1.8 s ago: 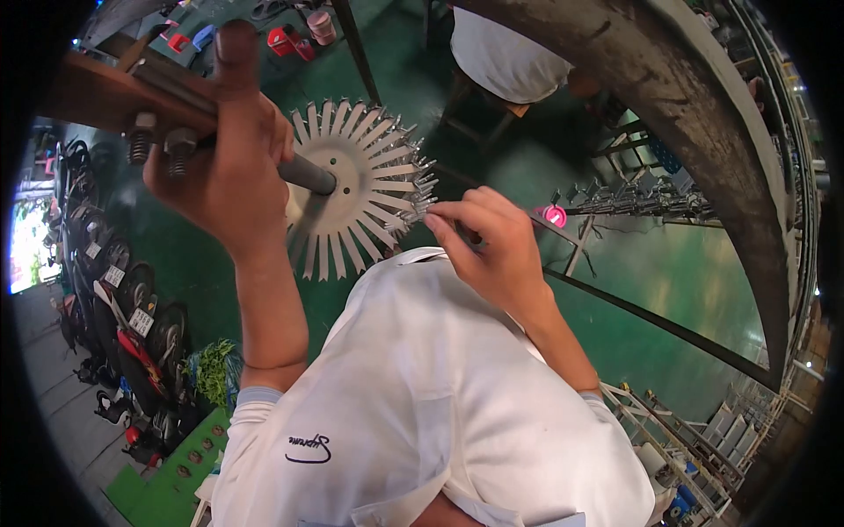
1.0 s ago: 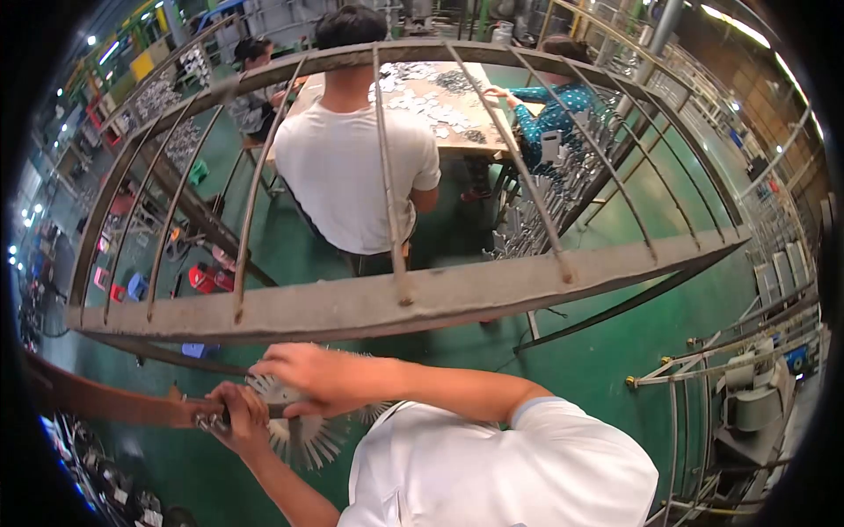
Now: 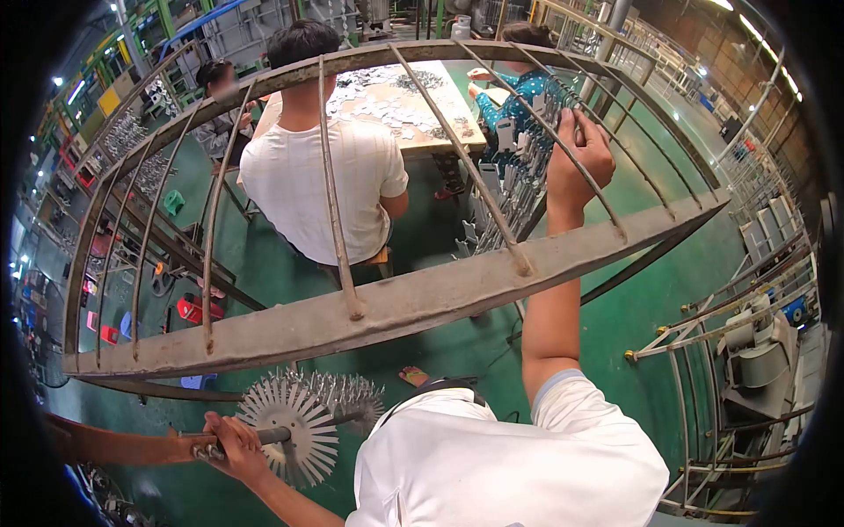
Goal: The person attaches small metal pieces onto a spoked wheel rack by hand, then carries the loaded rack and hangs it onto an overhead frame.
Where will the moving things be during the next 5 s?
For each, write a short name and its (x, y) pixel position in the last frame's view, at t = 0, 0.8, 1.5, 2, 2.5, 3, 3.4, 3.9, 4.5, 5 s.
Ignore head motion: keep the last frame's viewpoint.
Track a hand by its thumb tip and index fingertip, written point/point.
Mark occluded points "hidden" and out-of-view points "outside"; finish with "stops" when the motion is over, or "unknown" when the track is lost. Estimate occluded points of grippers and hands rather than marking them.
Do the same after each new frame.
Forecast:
string of small metal plates: (533, 178) (523, 243) (386, 386) (339, 397) (338, 400) hidden hidden hidden hidden hidden
string of small metal plates: hidden hidden hidden hidden hidden hidden (531, 184) (536, 202) (482, 326) (407, 382)
right hand: (569, 112)/(580, 112) (559, 230)/(569, 222) (390, 381)/(387, 376) (337, 401)/(337, 398) (336, 405)/(335, 400) (398, 310)/(402, 295) (559, 130)/(573, 125) (575, 138)/(580, 137) (549, 274)/(549, 264) (416, 373)/(412, 368)

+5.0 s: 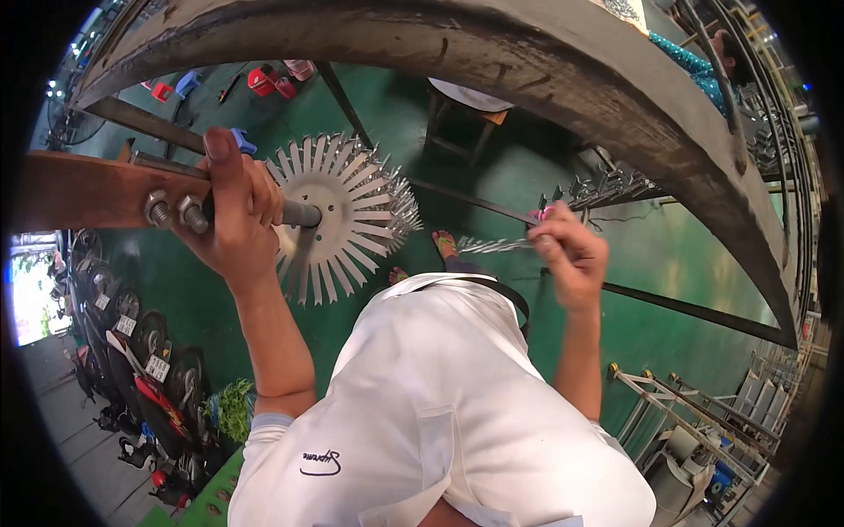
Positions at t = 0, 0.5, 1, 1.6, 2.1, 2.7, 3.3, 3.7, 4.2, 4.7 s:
spoked metal wheel rack with copper hook: (316, 216) (319, 209) (314, 206) (335, 214) (336, 219) (329, 217) (305, 215) stops
string of small metal plates: (493, 245) (404, 226) (394, 231) hidden hidden hidden hidden hidden hidden hidden
string of small metal plates: hidden hidden hidden hidden (740, 165) (735, 201) (606, 244) (547, 223) (426, 246) (393, 238)
left hand: (211, 132)/(230, 213) (202, 131)/(232, 209) (204, 132)/(231, 204) (198, 143)/(229, 206) (199, 142)/(231, 210) (208, 132)/(234, 207) (207, 144)/(228, 210) (200, 128)/(225, 207) (201, 118)/(231, 205) (195, 118)/(225, 202)
right hand: (533, 242)/(531, 233) (414, 231)/(413, 228) (400, 233)/(401, 228) (638, 173)/(653, 164) (787, 150)/(790, 157) (797, 201)/(795, 201) (722, 241)/(726, 233) (605, 222)/(604, 211) (456, 244)/(453, 241) (402, 240)/(400, 237)

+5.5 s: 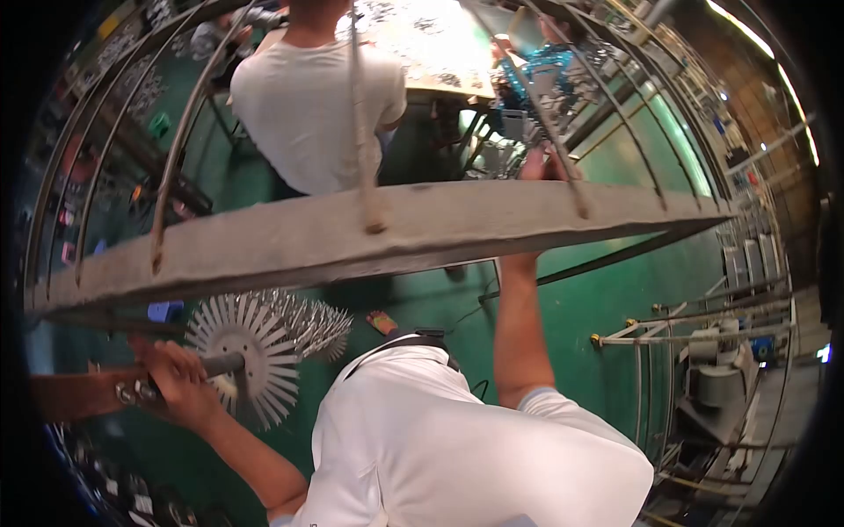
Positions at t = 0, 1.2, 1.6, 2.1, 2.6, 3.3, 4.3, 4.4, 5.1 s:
spoked metal wheel rack with copper hook: (241, 361) (248, 373) (247, 369) (222, 380) (223, 388) (219, 387) (249, 391) (245, 391) (246, 382)
string of small metal plates: hidden (596, 150) (554, 183) (406, 315) (323, 373) (299, 370) hidden hidden hidden
string of small metal plates: hidden hidden hidden hidden hidden hidden (568, 124) (571, 130) (464, 276)
left hand: (136, 336)/(171, 368) (136, 334)/(171, 369) (135, 340)/(168, 372) (131, 334)/(171, 379) (130, 342)/(171, 381) (130, 340)/(172, 380) (134, 364)/(175, 401) (131, 365)/(171, 399) (136, 354)/(173, 392)
right hand: (534, 156)/(546, 146) (641, 101)/(642, 102) (590, 169)/(594, 164) (451, 286)/(447, 276) (335, 365)/(329, 361) (306, 369)/(306, 362) (616, 73)/(625, 73) (623, 79)/(629, 80) (587, 211)/(603, 189)

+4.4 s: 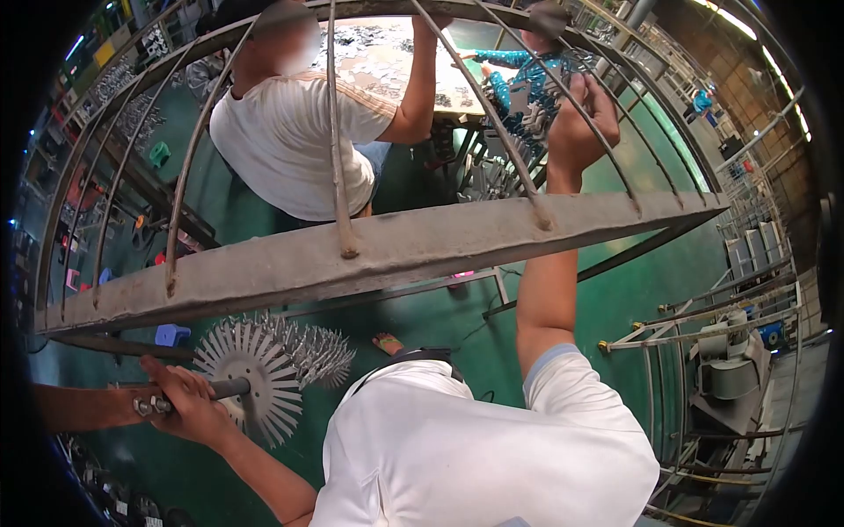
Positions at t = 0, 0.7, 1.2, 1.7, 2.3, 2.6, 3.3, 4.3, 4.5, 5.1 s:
spoked metal wheel rack with copper hook: (245, 385) (247, 379) (222, 393) (220, 399) (237, 387) (246, 384) (248, 397) (251, 398) (249, 398) (224, 419)
string of small metal plates: (535, 134) (448, 282) (374, 341) (306, 390) hidden hidden hidden hidden hidden hidden
string of small metal plates: hidden hidden hidden hidden hidden hidden (539, 142) (517, 209) (477, 273) (354, 387)
left hand: (143, 356)/(177, 390) (148, 350)/(180, 387) (148, 352)/(184, 393) (144, 354)/(185, 389) (148, 371)/(176, 384) (148, 360)/(181, 392) (147, 369)/(181, 402) (146, 367)/(179, 401) (149, 367)/(179, 397) (143, 375)/(184, 404)
right hand: (579, 79)/(586, 78) (557, 208)/(573, 186) (399, 322)/(394, 317) (319, 386)/(314, 383) (312, 390)/(307, 379) (489, 185)/(496, 177) (579, 81)/(587, 82) (568, 195)/(572, 189) (538, 233)/(540, 227) (380, 376)/(376, 369)

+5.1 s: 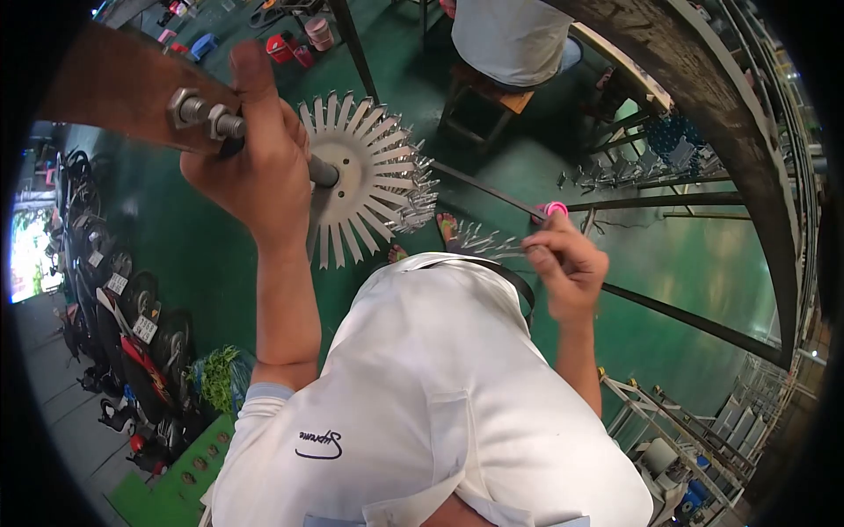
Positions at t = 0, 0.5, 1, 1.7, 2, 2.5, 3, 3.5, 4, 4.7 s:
spoked metal wheel rack with copper hook: (332, 175) (328, 181) (324, 176) (332, 178) (338, 187) (364, 192) (363, 198) (362, 192) (340, 181) (351, 171)
string of small metal plates: (488, 244) (402, 239) (396, 223) hidden hidden hidden hidden hidden hidden hidden
string of small metal plates: hidden hidden hidden hidden hidden hidden (745, 171) (727, 163) (598, 176) (451, 207)
left hand: (253, 42)/(277, 125) (248, 29)/(266, 117) (247, 38)/(273, 113) (267, 63)/(284, 113) (332, 127)/(302, 144) (285, 132)/(292, 135) (281, 119)/(282, 167) (285, 119)/(285, 164) (274, 105)/(281, 160) (266, 77)/(284, 151)
right hand: (527, 250)/(528, 241) (419, 237)/(418, 230) (410, 231)/(411, 224) (295, 193)/(277, 137) (296, 191)/(295, 181) (543, 156)/(553, 115) (782, 146)/(791, 154) (785, 129)/(789, 135) (682, 185)/(685, 177) (469, 196)/(467, 189)

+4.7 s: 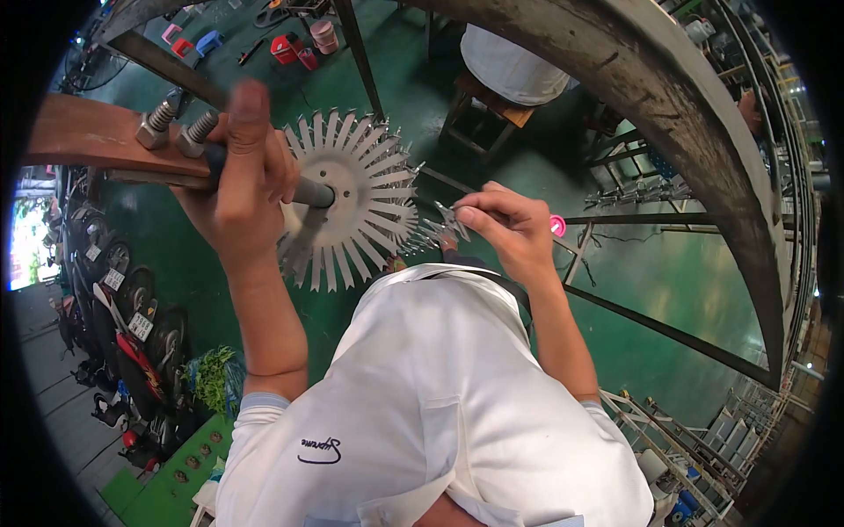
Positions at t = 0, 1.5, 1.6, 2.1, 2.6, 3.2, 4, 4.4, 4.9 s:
spoked metal wheel rack with copper hook: (328, 196) (360, 191) (358, 192) (356, 194) (349, 194) (299, 199) (330, 185) (332, 188) (353, 190)
string of small metal plates: hidden hidden hidden (748, 185) (729, 218) (560, 236) (406, 212) (401, 219) hidden
left hand: (236, 91)/(257, 172) (237, 105)/(253, 150) (236, 102)/(246, 169) (241, 106)/(253, 167) (237, 117)/(259, 140) (230, 100)/(244, 166) (222, 98)/(252, 165) (228, 101)/(249, 174) (232, 111)/(250, 164)
right hand: (462, 216)/(460, 208) (688, 164)/(684, 158) (755, 188)/(757, 190) (794, 183)/(796, 186) (790, 220)/(788, 220) (635, 237)/(635, 226) (418, 213)/(415, 209) (412, 221)/(412, 215) (644, 160)/(642, 155)

